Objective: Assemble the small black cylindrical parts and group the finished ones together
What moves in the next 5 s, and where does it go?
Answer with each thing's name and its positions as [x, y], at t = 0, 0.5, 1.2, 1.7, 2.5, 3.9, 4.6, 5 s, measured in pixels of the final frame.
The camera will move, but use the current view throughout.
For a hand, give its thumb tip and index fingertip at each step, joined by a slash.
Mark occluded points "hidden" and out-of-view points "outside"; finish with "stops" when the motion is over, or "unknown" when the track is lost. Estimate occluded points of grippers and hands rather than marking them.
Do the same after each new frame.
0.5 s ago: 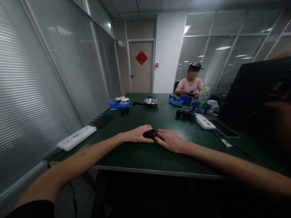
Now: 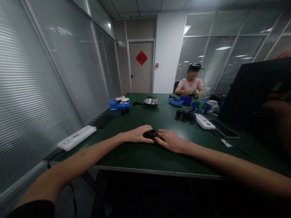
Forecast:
right hand: [155, 139]/[157, 141] [156, 138]/[157, 141] [157, 136]/[160, 141] [157, 134]/[160, 139] [156, 140]/[149, 134] [155, 139]/[152, 134] stops

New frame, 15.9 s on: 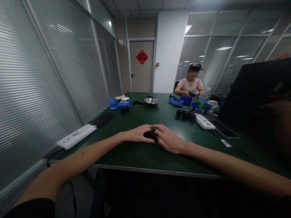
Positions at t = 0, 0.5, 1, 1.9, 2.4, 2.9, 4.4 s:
small black cylindrical part: [154, 134] [154, 134] [154, 133] [157, 130] [158, 129] [159, 129] [167, 123]
right hand: [158, 138]/[152, 136] [156, 138]/[152, 136] [154, 139]/[152, 136] [156, 135]/[153, 132] [158, 131]/[155, 131] [159, 127]/[158, 132] [167, 118]/[165, 122]

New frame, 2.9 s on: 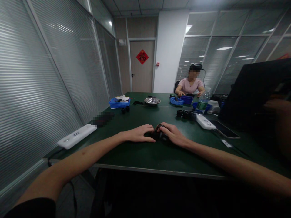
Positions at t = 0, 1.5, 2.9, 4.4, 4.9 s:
small black cylindrical part: [160, 129] [167, 122] [166, 124] [155, 135] [154, 134]
left hand: [155, 142]/[155, 137] [155, 144]/[155, 137] [155, 143]/[156, 136] [155, 143]/[159, 132] [155, 140]/[159, 131]
right hand: [160, 127]/[158, 132] [168, 118]/[166, 122] [165, 120]/[164, 122] [157, 141]/[150, 133] [158, 140]/[150, 128]

